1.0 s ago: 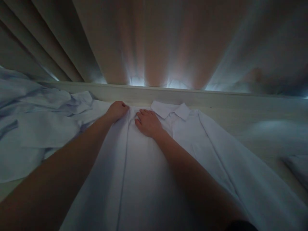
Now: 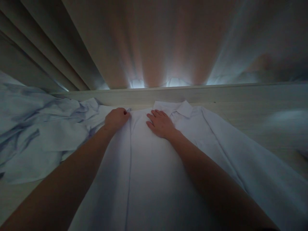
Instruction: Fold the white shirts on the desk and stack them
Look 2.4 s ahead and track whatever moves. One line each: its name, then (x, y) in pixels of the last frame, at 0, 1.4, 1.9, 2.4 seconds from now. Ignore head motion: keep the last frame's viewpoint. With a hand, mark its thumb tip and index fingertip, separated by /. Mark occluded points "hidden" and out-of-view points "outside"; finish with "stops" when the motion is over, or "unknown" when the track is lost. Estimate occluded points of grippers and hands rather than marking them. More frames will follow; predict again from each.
left hand: (128, 114)/(127, 117) (136, 112)/(130, 115) (128, 113)/(128, 115) (127, 115)/(122, 121)
right hand: (147, 122)/(147, 115) (140, 127)/(139, 121) (140, 131)/(140, 119) (140, 131)/(140, 120)

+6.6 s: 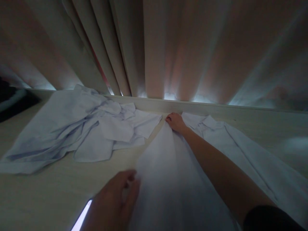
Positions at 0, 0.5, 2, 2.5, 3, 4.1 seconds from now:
white long-sleeved collared shirt: (202, 186) (198, 178) (214, 199) outside outside outside
left hand: (135, 183)/(134, 176) (138, 157)/(133, 164) unknown
right hand: (166, 118)/(167, 120) (164, 118)/(165, 118) outside unknown

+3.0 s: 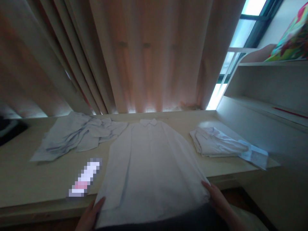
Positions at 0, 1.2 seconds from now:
left hand: (103, 195)/(105, 196) (99, 224)/(100, 209)

